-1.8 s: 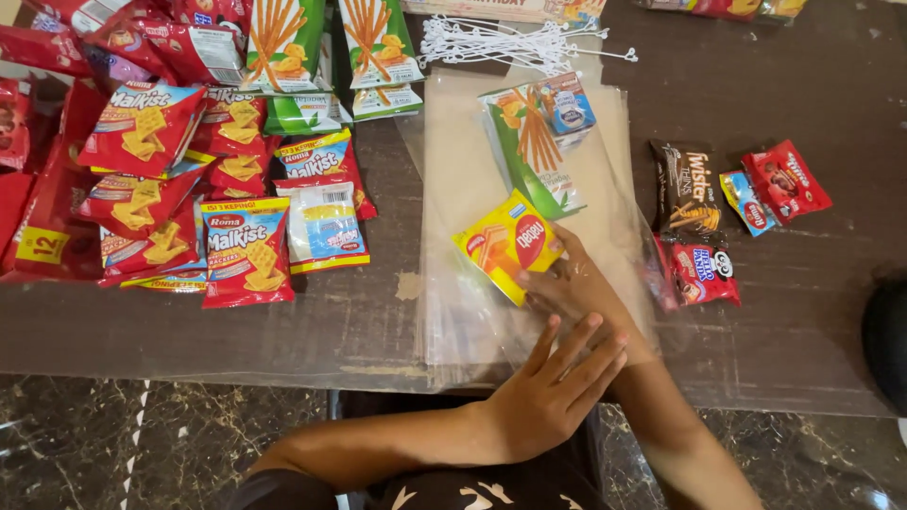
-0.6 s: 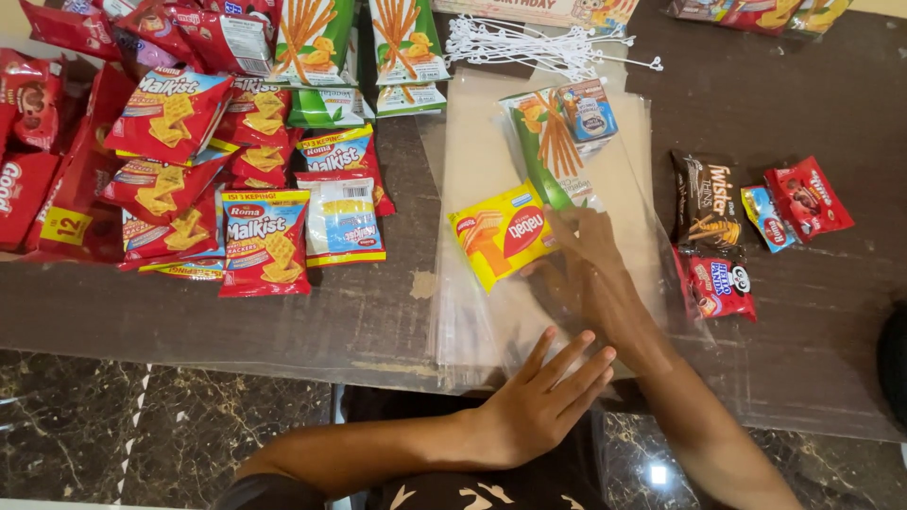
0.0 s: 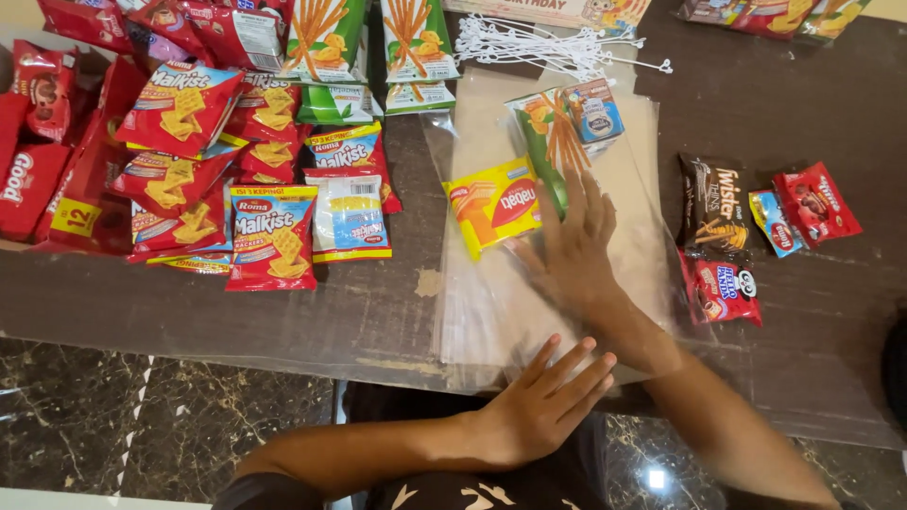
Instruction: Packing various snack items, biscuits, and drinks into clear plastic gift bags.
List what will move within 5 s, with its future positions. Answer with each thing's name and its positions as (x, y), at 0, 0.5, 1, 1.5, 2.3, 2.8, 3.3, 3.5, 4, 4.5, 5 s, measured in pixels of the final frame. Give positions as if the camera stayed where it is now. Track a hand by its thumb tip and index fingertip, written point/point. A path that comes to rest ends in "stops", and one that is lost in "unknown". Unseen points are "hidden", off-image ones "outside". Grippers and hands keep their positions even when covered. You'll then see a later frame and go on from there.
yellow Nabati wafer pack: (495, 205) (485, 185) (486, 170) (486, 169) (477, 157) stops
dark brown Twister snack pack: (714, 207) (714, 207) (714, 207) (714, 207) (714, 207) (714, 207) (714, 207) (714, 207) (714, 207) (714, 207) (757, 214)
left hand: (578, 402)/(609, 381) (585, 399)/(615, 381) (588, 399)/(614, 379) (585, 401)/(617, 382) (594, 402)/(623, 382) (597, 404)/(623, 382) (596, 402)/(625, 382) (596, 401)/(625, 383) (605, 404)/(635, 383) (593, 407)/(630, 391) (579, 408)/(620, 390)
right hand: (510, 243)/(539, 187) (507, 246)/(515, 194) (500, 244)/(495, 199) (485, 255)/(477, 216) (488, 234)/(498, 185) (485, 234)/(495, 184) (512, 241)/(522, 186) (519, 235)/(532, 181) (551, 333)/(552, 278) (763, 261)/(769, 259) (773, 245)/(799, 197)

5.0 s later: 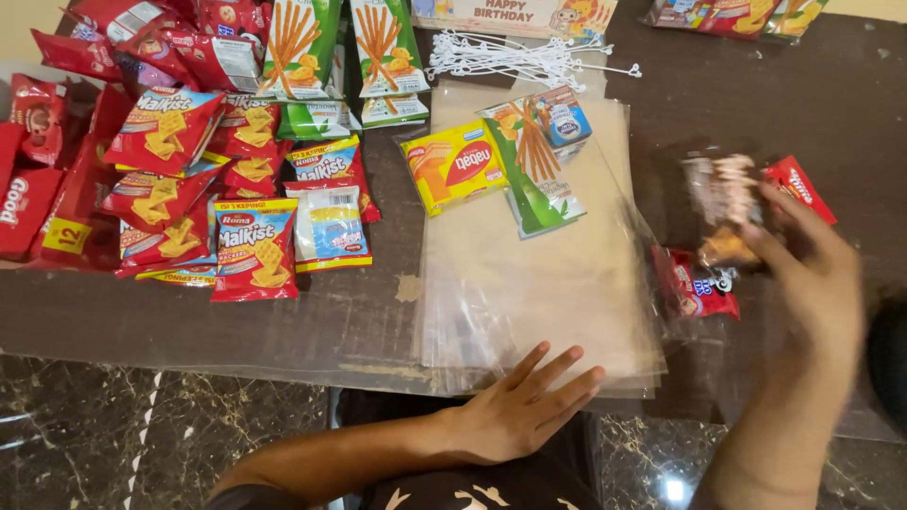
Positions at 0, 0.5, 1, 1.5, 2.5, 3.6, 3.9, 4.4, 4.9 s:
dark brown Twister snack pack: (726, 210) (652, 414) (541, 293) (535, 272) (544, 261) (513, 267) stops
left hand: (558, 407)/(597, 387) (579, 399)/(615, 387) (576, 410)/(607, 390) (575, 411)/(611, 395) (594, 414)/(622, 396) (582, 411)/(618, 399) (584, 412)/(617, 399) (590, 413)/(616, 399) (583, 413)/(615, 398)
right hand: (745, 240)/(767, 191) (685, 433)/(665, 398) (568, 328)/(559, 284) (562, 296)/(543, 267) (560, 289)/(560, 239) (548, 267)/(563, 236) (559, 252)/(574, 228) (560, 250)/(571, 215) (558, 249)/(561, 221)

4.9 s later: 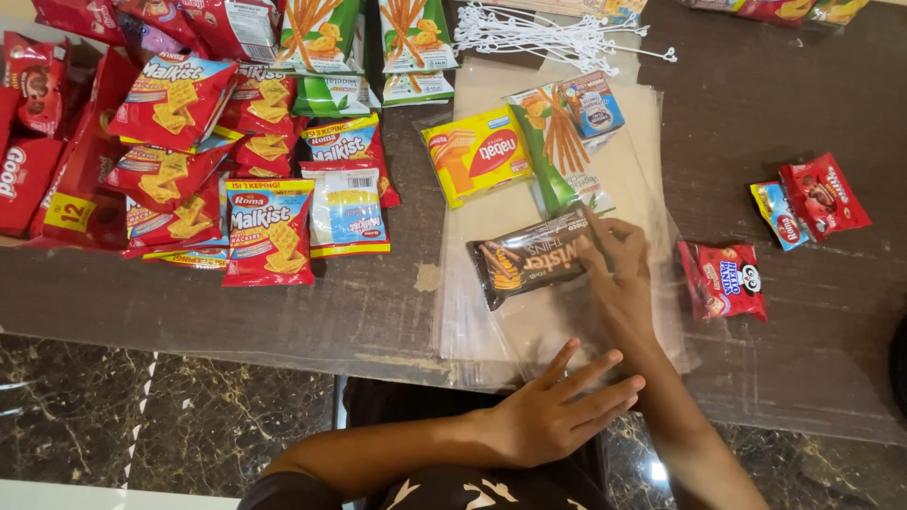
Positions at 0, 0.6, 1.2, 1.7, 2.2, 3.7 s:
dark brown Twister snack pack: (534, 256) (530, 254) (548, 249) (531, 269) (561, 280) (520, 278)
left hand: (602, 411)/(636, 397) (606, 413)/(635, 401) (604, 425)/(636, 411) (611, 437)/(637, 429) (550, 451)/(582, 427) (503, 321)/(455, 272)
right hand: (582, 241)/(584, 211) (581, 241)/(582, 210) (599, 233)/(590, 201) (579, 236)/(575, 206) (610, 264)/(602, 236) (559, 253)/(562, 222)

